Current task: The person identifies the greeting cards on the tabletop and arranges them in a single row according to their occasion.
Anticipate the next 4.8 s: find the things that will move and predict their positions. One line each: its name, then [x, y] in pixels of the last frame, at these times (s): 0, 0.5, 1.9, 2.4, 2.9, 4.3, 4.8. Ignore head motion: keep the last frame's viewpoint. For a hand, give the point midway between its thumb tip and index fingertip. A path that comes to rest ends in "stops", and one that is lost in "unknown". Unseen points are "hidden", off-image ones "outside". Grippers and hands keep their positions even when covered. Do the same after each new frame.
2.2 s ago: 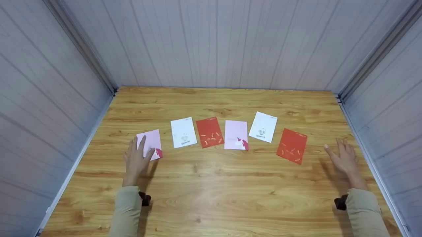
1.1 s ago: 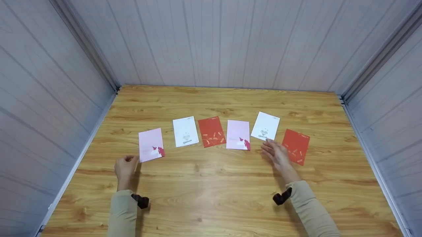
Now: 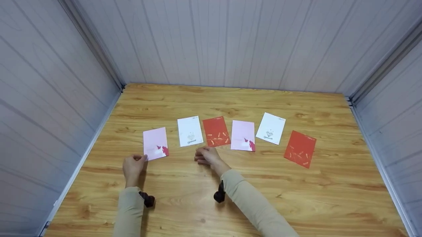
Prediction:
pink greeting card: [156, 144] [156, 144] [156, 143] [157, 143] [157, 143] [161, 142] [165, 142]
left hand: [141, 156] [141, 156] [145, 156] [146, 156] [148, 156] [151, 155] [151, 152]
right hand: [195, 149] [179, 152] [168, 154] [167, 154] [166, 154] [168, 155] [174, 151]

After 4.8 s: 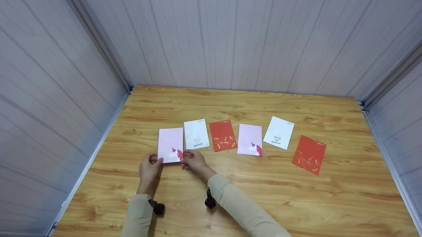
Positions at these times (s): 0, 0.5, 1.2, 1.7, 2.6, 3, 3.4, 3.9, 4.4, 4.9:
pink greeting card: [171, 145] [178, 143] [188, 141] [195, 145] [196, 160] [194, 166] [192, 171] [189, 172] stops
left hand: [158, 155] [165, 150] [176, 150] [182, 151] [183, 163] [181, 169] [178, 174] [176, 175] stops
right hand: [180, 154] [189, 149] [199, 146] [206, 151] [208, 165] [205, 171] [202, 175] [199, 177] stops

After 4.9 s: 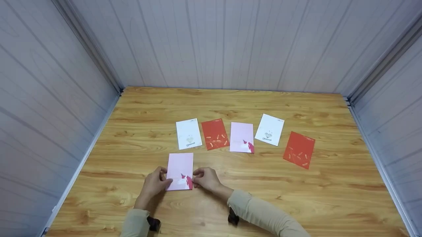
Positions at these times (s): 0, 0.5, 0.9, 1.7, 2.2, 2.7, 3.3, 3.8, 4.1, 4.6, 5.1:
left hand: [167, 175] [167, 175] [169, 169] [194, 160] [206, 160] [218, 158] [225, 152] [229, 148] stops
right hand: [190, 176] [190, 176] [196, 169] [223, 158] [240, 152] [254, 149] [254, 148] stops

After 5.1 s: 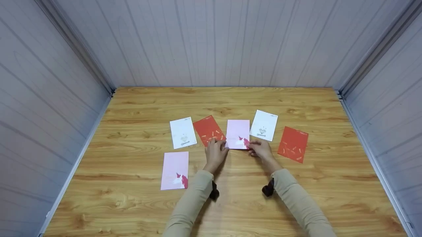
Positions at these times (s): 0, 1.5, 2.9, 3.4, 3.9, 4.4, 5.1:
pink greeting card: [238, 134] [235, 136] [224, 146] [219, 149] [210, 153] [202, 158] [202, 166]
left hand: [225, 144] [223, 143] [211, 149] [204, 152] [195, 157] [188, 161] [189, 169]
right hand: [246, 143] [246, 141] [235, 149] [230, 151] [220, 154] [213, 159] [212, 165]

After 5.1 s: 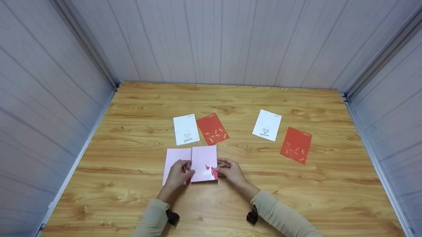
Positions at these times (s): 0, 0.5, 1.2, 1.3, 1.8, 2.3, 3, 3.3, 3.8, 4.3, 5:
left hand: [191, 166] [192, 168] [191, 168] [191, 168] [191, 168] [192, 163] [198, 146] [200, 144] [200, 142] [205, 140] [207, 141]
right hand: [215, 163] [214, 165] [213, 166] [213, 166] [213, 166] [218, 162] [235, 144] [236, 140] [235, 137] [230, 136] [227, 136]

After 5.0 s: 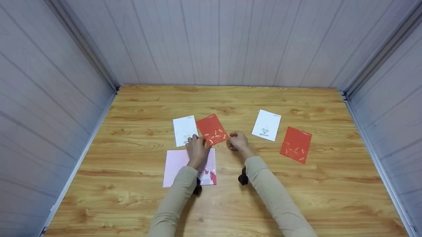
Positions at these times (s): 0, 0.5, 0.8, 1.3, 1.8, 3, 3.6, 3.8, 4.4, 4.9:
red greeting card: [212, 130] [214, 130] [215, 130] [218, 131] [218, 131] [221, 131] [226, 136] [229, 138] [236, 142] [238, 148]
left hand: [206, 142] [207, 141] [208, 141] [209, 142] [209, 141] [209, 138] [212, 134] [215, 134] [222, 138] [224, 141]
right hand: [226, 137] [225, 137] [226, 137] [223, 138] [227, 137] [231, 137] [237, 142] [240, 143] [247, 139] [249, 141]

